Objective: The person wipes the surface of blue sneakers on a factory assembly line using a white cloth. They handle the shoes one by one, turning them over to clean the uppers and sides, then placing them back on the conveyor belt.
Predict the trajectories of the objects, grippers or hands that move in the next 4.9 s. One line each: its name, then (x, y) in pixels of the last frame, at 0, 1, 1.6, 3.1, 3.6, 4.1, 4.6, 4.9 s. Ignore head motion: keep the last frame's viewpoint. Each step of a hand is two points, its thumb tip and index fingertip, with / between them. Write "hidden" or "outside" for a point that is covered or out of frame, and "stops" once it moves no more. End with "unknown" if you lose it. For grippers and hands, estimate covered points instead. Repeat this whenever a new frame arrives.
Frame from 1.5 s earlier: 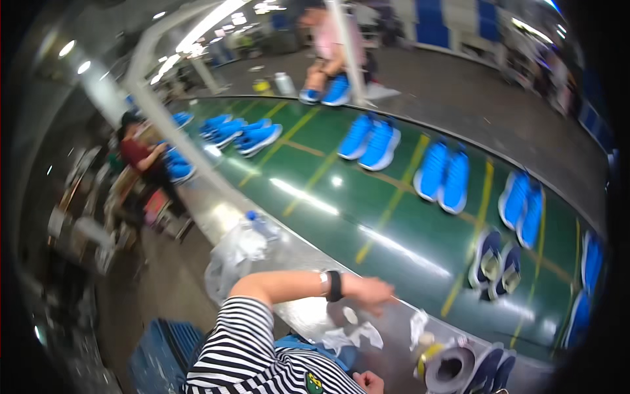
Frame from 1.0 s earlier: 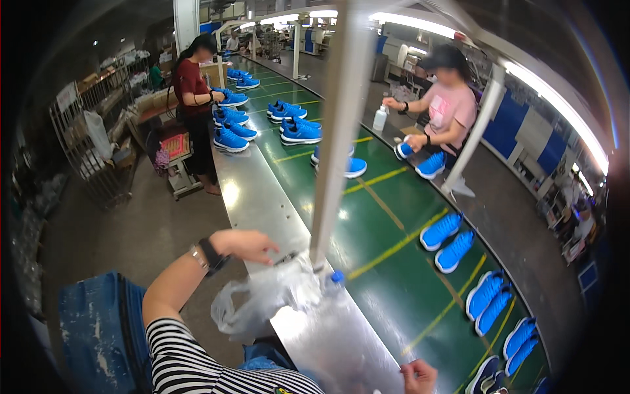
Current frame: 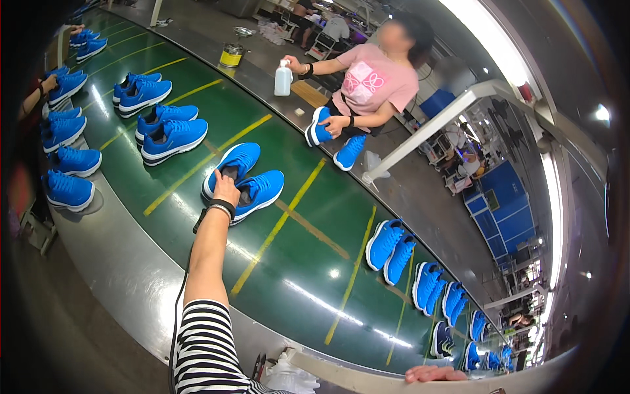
blue sneaker (first pair, left foot): (232, 166) hidden (396, 389) (360, 382) (356, 384) (357, 382) stops
blue sneaker (first pair, right foot): (256, 194) hidden outside outside (370, 389) (370, 384) stops
left hand: (236, 201)/(231, 196) outside/(344, 392) outside outside/(331, 380) (331, 393)/(330, 384) (335, 389)/(331, 381) (337, 387)/(332, 380) (340, 386)/(336, 380)
right hand: (444, 382)/(429, 374) (342, 272)/(384, 238) outside outside outside/(363, 393) outside/(363, 389) (368, 393)/(360, 388) (373, 392)/(361, 388)

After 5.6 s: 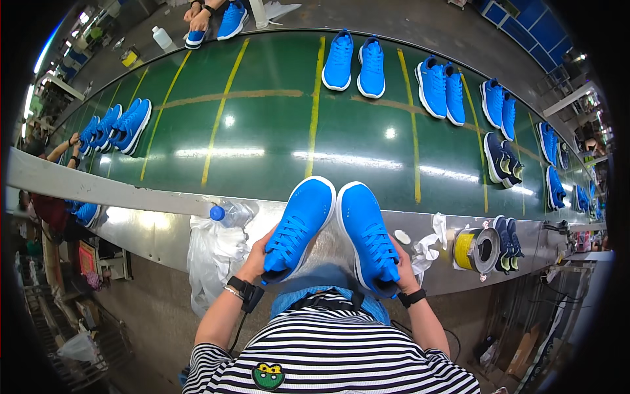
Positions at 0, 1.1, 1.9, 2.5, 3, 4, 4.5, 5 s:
blue sneaker (first pair, left foot): (298, 227) (294, 239) (298, 257) stops
blue sneaker (first pair, right foot): (368, 236) (353, 238) stops
small white cleaning pad: (402, 236) (401, 236) (301, 233) (301, 217) (299, 232) (300, 234) (303, 224) (306, 240)
left hand: (285, 250)/(282, 226) (302, 256)/(277, 219) (294, 258)/(283, 229) stops
right hand: (379, 260)/(384, 234) (401, 239)/(405, 237) (304, 234)/(313, 235) (301, 220)/(309, 224) (299, 228)/(309, 233) (303, 231)/(311, 237) (305, 227)/(314, 233) (308, 236)/(317, 241)

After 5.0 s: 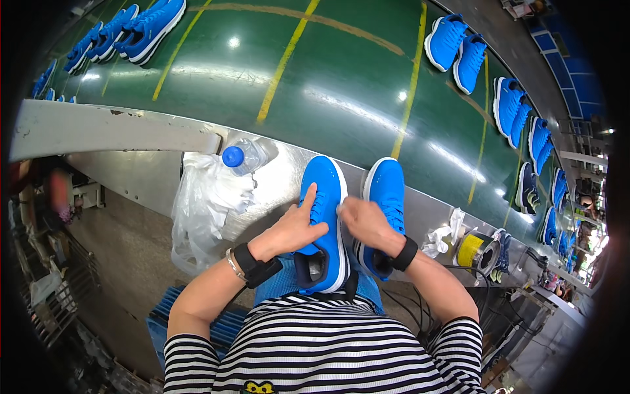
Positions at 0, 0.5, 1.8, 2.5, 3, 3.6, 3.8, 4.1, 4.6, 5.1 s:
blue sneaker (first pair, left foot): (322, 225) (321, 221) (319, 198) (325, 198) (326, 198) (331, 195) (321, 195) (320, 195) (331, 172) (346, 155)
blue sneaker (first pair, right foot): (382, 212) (382, 212) (382, 212) (384, 215) (391, 218) (376, 203) (377, 205) (372, 204) (406, 197) (408, 180)
small white cleaning pad: (340, 208) (334, 184) (411, 226) stops
left hand: (323, 226)/(309, 184) (318, 224)/(308, 182) (322, 228)/(306, 169) (311, 231)/(304, 190) (297, 226)/(298, 184) (319, 231)/(304, 187) (300, 195)/(296, 183) (306, 192)/(301, 178) (313, 152)/(321, 160) (321, 143)/(342, 148)
right hand: (342, 203)/(347, 209) (334, 187)/(338, 194) (408, 229)/(421, 217) (377, 243)/(398, 217) (387, 251)/(411, 226) (360, 243)/(397, 216) (391, 228)/(400, 211) (383, 222)/(387, 202) (429, 202)/(413, 191) (430, 188)/(410, 173)

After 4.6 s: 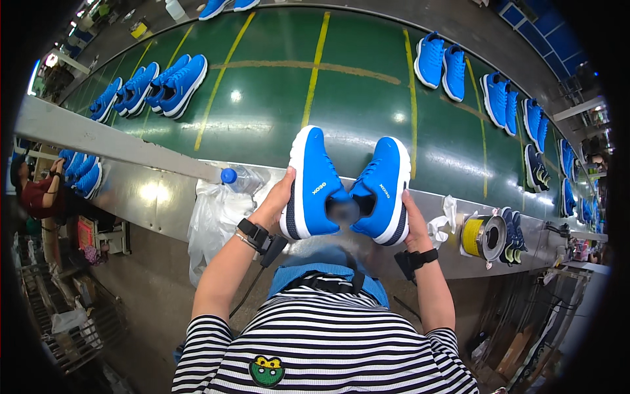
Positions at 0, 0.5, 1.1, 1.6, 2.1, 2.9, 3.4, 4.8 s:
blue sneaker (first pair, left foot): (312, 184) (326, 170) (326, 190) (323, 197) (343, 181) (357, 160) hidden (393, 122)
blue sneaker (first pair, right foot): (382, 191) (376, 174) (368, 194) (363, 201) (393, 191) (416, 174) (413, 172) (421, 131)
left hand: (292, 168)/(304, 177) (303, 163)/(322, 165) (307, 182)/(325, 186) (324, 227)/(309, 191) (333, 200)/(336, 187) (347, 159)/(372, 156) unknown
right hand: (405, 191)/(391, 186) (401, 177)/(380, 169) (387, 198)/(373, 192) (366, 231)/(372, 210) (398, 221)/(394, 208) (423, 186)/(401, 175) (420, 185)/(402, 172) (432, 147)/(437, 139)

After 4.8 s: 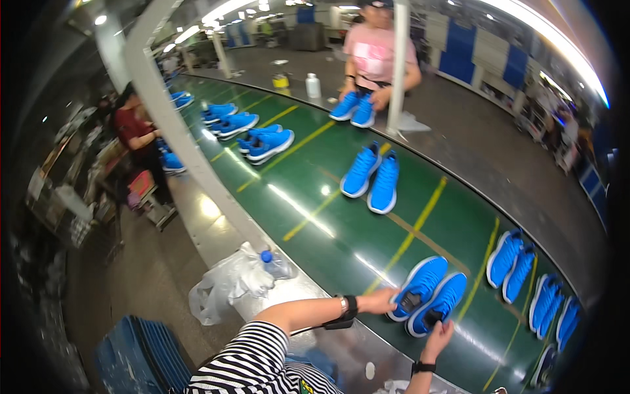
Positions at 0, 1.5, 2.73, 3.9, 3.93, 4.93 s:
blue sneaker (first pair, left foot): (418, 288) (448, 307) stops
blue sneaker (first pair, right foot): (438, 304) (468, 316) stops
blue sneaker (second pair, left foot): (258, 137) (268, 144) (271, 298) (308, 299) stops
blue sneaker (second pair, right foot): (271, 147) (274, 147) (286, 333) (349, 317) stops
small white cleaning pad: (370, 370) (370, 370) (370, 370) (362, 318) stops
left hand: (395, 308)/(404, 291) (275, 162)/(275, 161) (237, 346)/(242, 333) (318, 349)/(341, 322) stops
right hand: (439, 321)/(448, 315) (261, 200)/(256, 202) (323, 350)/(337, 341) (353, 325)/(354, 328) stops

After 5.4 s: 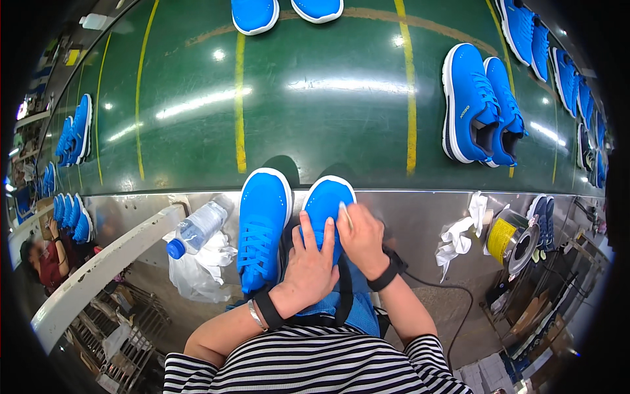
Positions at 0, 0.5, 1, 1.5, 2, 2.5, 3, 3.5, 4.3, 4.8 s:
small white cleaning pad: (345, 212) (343, 201) (346, 206) (346, 214) (344, 199) (358, 198) (373, 183) (343, 207) (328, 194) (338, 209)
left hand: (333, 267)/(326, 221) (334, 268)/(326, 221) (334, 268)/(326, 221) (334, 269)/(326, 223) (334, 269)/(327, 222) (331, 268)/(338, 228) (333, 269)/(342, 231) (332, 266)/(343, 228) stops
right hand: (343, 211)/(349, 218) (343, 204)/(348, 211) (342, 205)/(349, 211) (343, 210)/(351, 217) (342, 203)/(348, 211) (348, 211)/(351, 209) (371, 191)/(376, 198) (343, 217)/(346, 214) (338, 202)/(345, 202) (345, 205)/(351, 206)

